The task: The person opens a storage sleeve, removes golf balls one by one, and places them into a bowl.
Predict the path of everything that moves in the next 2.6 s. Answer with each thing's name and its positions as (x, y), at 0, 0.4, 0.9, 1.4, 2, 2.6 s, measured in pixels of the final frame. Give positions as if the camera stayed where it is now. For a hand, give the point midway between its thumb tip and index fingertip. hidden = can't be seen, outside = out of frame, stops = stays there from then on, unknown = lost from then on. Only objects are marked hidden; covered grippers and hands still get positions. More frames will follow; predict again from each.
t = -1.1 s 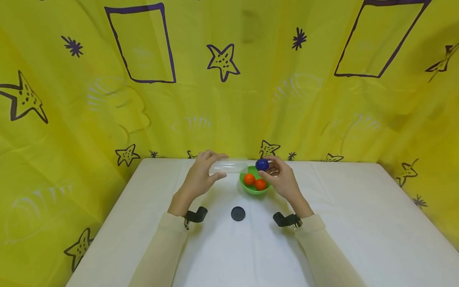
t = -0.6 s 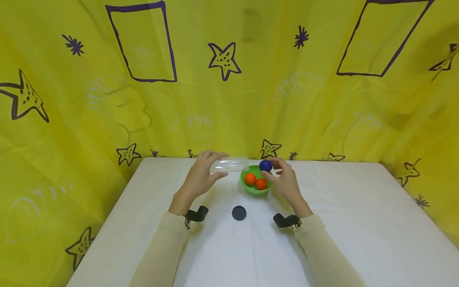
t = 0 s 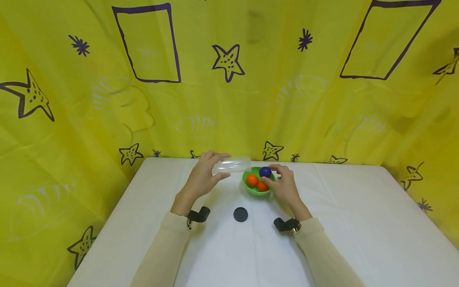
right hand: (268, 173) (268, 175) (268, 174) (271, 169) (261, 172) (256, 183)

